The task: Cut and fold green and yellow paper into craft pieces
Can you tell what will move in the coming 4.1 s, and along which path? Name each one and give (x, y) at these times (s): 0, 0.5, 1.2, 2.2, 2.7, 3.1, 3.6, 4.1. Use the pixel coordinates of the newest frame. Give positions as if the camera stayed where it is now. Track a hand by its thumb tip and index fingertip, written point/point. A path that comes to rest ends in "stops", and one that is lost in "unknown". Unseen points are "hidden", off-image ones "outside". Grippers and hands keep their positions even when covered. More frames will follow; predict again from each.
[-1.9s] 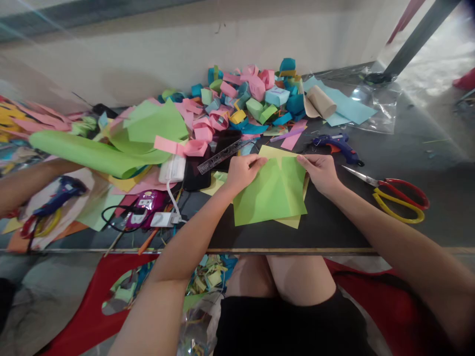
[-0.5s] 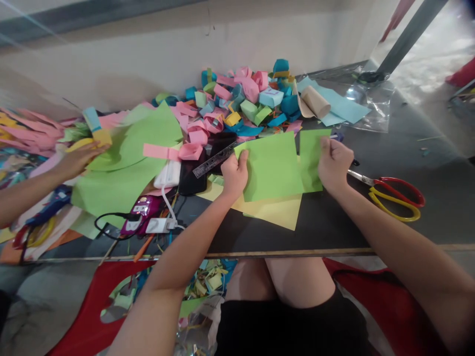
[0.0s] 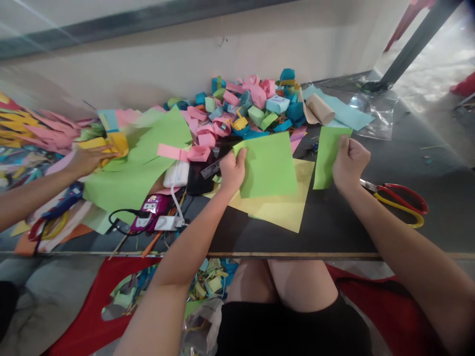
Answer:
green paper sheet: (268, 166) (291, 187) (292, 186) (292, 187) (292, 185) (285, 187) (293, 188) (296, 189)
green paper strip: (328, 156) (291, 125) (253, 137) stops
left hand: (246, 147)/(240, 159) (279, 182)/(286, 183) (281, 186)/(290, 182) (283, 215)/(291, 180) (289, 209)/(290, 177) (272, 172)/(268, 167) (275, 163)/(278, 162) (275, 164)/(277, 166)
right hand: (346, 132)/(347, 157) (299, 105)/(302, 114) (267, 140)/(264, 138) (267, 143)/(254, 129) (322, 194)/(312, 181) (305, 169)/(297, 164) (298, 161)/(295, 160) (284, 165)/(276, 148)

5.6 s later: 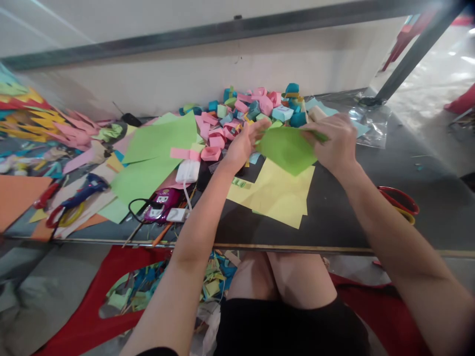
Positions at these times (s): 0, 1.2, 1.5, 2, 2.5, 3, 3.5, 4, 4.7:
green paper sheet: (289, 148) (287, 151) (285, 159) (284, 144) (284, 148) (274, 159) (277, 159) (278, 153) (275, 151)
left hand: (250, 121)/(273, 120) (282, 170)/(284, 170) (282, 168)/(286, 170) (273, 162)/(278, 162) (280, 170)/(286, 172) (280, 168)/(283, 170) (283, 174)/(287, 174) (283, 171)/(283, 172) (278, 171)/(283, 168)
right hand: (300, 128)/(300, 131) (296, 172)/(296, 172) (297, 170)/(302, 168) (308, 161)/(314, 159) (296, 164)/(293, 160) (286, 172)/(287, 170) (292, 175)/(293, 172) (298, 170)/(300, 170) (304, 169)/(305, 167)

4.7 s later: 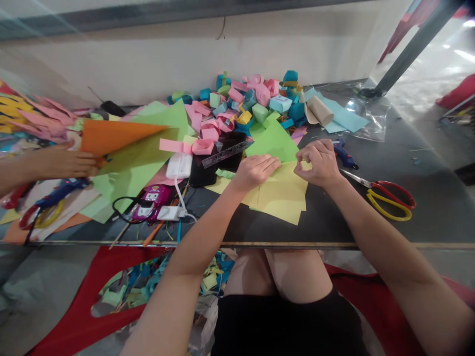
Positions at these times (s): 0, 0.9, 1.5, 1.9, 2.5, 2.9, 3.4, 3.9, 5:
green paper sheet: (273, 144) (277, 142) (275, 171) (292, 179) (266, 186) (272, 180) (274, 181) (269, 180) (285, 187)
left hand: (275, 166)/(281, 163) (274, 167)/(279, 163) (276, 155)/(289, 137) (293, 155)/(295, 154) (301, 161)/(280, 163) (294, 148)/(282, 146) (293, 145)/(286, 141) (293, 147)/(284, 144) (268, 159)/(255, 169)
right hand: (302, 163)/(304, 162) (295, 162)/(299, 147) (290, 174)/(294, 167) (309, 152)/(298, 150) (290, 160)/(295, 159) (288, 143)/(288, 146) (288, 138)/(289, 147) (285, 138)/(288, 147) (303, 158)/(309, 163)

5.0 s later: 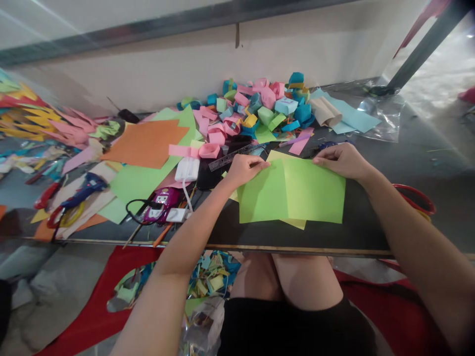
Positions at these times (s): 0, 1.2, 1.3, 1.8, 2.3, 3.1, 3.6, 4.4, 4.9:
green paper sheet: (291, 190) (288, 170) (288, 172) (290, 170) (340, 156) (342, 155) (325, 160) (283, 179) (290, 179)
green paper square: hidden hidden hidden hidden (241, 151) (230, 151) (201, 128) stops
small yellow paper rectangle: (295, 223) (295, 223) (295, 223) (295, 223) (295, 223) (295, 223) (291, 205) (174, 94) (229, 143)
left hand: (273, 162)/(260, 172) (245, 148)/(234, 164) (242, 148)/(233, 165) (243, 148)/(232, 165) (219, 140)/(216, 157) (207, 142)/(204, 149) (293, 225)/(294, 195) (172, 132)/(178, 126) (261, 162)/(259, 154)
right hand: (309, 161)/(316, 165) (340, 148)/(346, 166) (340, 148)/(349, 167) (343, 145)/(355, 164) (368, 139)/(376, 158) (375, 137)/(375, 159) (351, 146)/(349, 154) (295, 177)/(291, 164) (295, 195)/(293, 176)

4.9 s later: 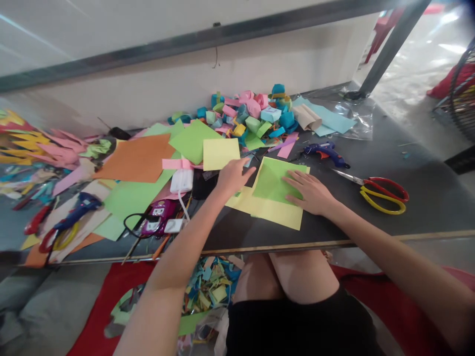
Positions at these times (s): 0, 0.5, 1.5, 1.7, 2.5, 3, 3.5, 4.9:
green paper sheet: (281, 181) (282, 178) (288, 145) (288, 145) (290, 146) (289, 147) (285, 150) (283, 159)
large L-shaped yellow paper: (269, 206) (272, 206) (277, 184) (276, 183) (279, 185) (278, 185) (276, 187) (234, 157)
left hand: (252, 168)/(250, 161) (274, 164)/(267, 169) (263, 155)/(260, 158) (263, 153)/(260, 156) (269, 138)/(263, 147) (264, 137)/(260, 148) (268, 143)/(263, 137) (284, 109)/(279, 101)
right hand: (286, 196)/(283, 178) (288, 194)/(287, 174) (303, 142)/(306, 145) (303, 146)/(305, 144) (307, 149)/(310, 145) (305, 150)/(307, 148) (304, 152)/(303, 152) (304, 157)/(298, 163)

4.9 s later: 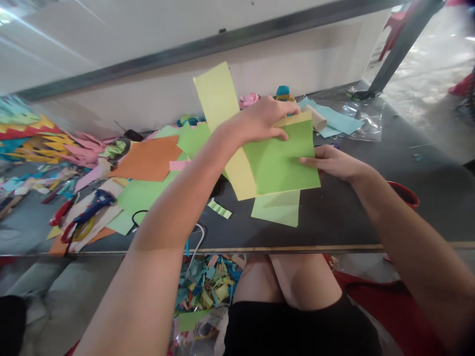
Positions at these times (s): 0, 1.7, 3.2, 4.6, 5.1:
green paper sheet: (284, 160) (276, 165) (278, 161) (274, 166) (275, 165)
large L-shaped yellow paper: (234, 158) (279, 130) (270, 126) (293, 125) (294, 126)
right hand: (303, 159)/(299, 164) (291, 164)/(292, 166) (291, 163)/(293, 163) (288, 163)/(292, 170) (290, 160)/(299, 171)

